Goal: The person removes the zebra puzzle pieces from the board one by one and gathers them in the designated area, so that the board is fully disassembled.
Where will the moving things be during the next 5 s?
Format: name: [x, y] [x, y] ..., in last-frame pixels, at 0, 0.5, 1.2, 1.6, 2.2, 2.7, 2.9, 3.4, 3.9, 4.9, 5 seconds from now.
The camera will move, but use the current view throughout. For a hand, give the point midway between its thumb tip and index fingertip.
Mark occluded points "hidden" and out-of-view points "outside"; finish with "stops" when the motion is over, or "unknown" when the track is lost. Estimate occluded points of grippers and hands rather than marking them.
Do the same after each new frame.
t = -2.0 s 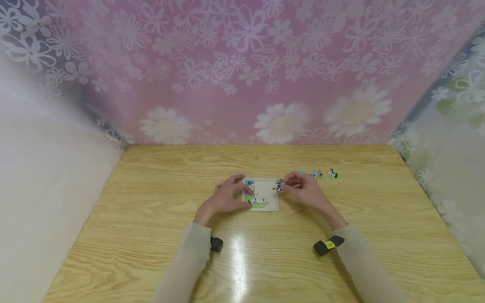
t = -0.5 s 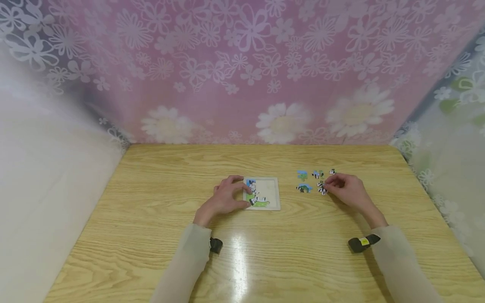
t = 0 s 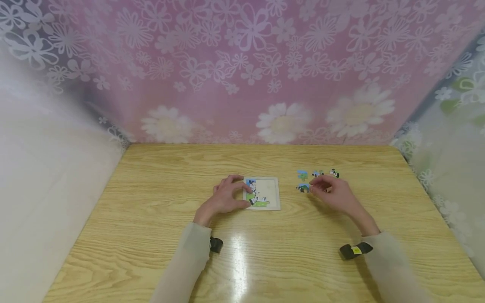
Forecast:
right hand: [314, 187] [291, 193] [273, 200] stops

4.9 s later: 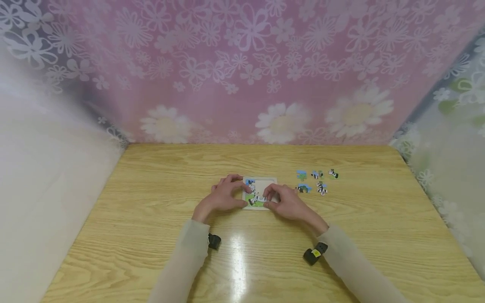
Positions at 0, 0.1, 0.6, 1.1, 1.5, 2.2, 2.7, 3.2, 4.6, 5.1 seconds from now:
zebra legs and grass puzzle piece: [260, 202] [260, 202] [274, 197] [304, 192] [331, 190] [338, 187] [337, 188] hidden [338, 188] [338, 188]
left hand: [254, 198] [254, 198] [255, 199] [255, 199] [254, 198] [254, 199] [254, 198] [253, 183] stops
right hand: [269, 201] [269, 201] [283, 194] [314, 191] [340, 186] [346, 184] [345, 183] [315, 181] [262, 186] [261, 188]

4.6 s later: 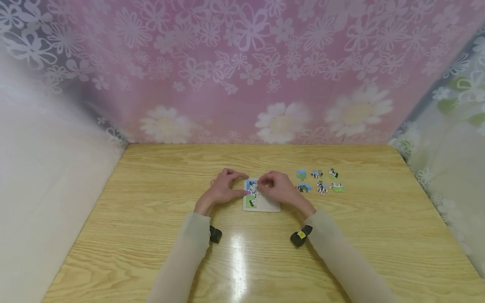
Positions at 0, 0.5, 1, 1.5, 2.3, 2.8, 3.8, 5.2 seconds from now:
blue zebra head puzzle piece: [251, 184] [251, 184] [251, 184] [251, 184] [256, 181] [279, 183] [306, 201] hidden
right hand: [262, 186] [261, 188] [260, 187] [260, 187] [265, 182] [288, 185] [315, 203] [289, 193]

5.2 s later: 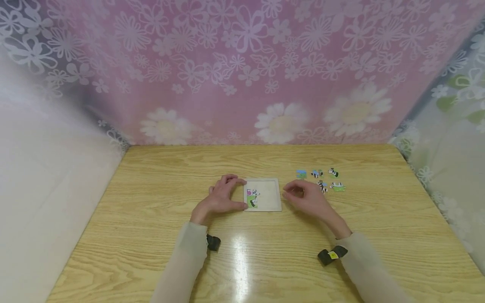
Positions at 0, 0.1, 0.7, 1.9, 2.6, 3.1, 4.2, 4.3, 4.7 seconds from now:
pink zebra muzzle puzzle piece: [252, 194] [252, 194] [252, 194] [252, 192] [252, 192] [262, 185] [304, 190] [307, 192] [322, 200]
right hand: [288, 193] [282, 192] [268, 190] [261, 191] [261, 190] [271, 184] [313, 190] [317, 191] [332, 198]

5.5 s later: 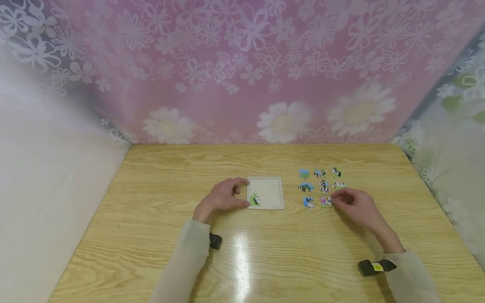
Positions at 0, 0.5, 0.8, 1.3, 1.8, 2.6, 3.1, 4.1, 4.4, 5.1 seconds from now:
green corner puzzle piece with hoof: [255, 199] [255, 199] [255, 199] [255, 199] [255, 199] [256, 200] [256, 199] [259, 197] [267, 195] [294, 194]
right hand: [336, 199] [330, 194] [315, 190] [290, 191] [273, 192] [265, 198] [266, 198] [268, 195] [275, 193] [302, 192]

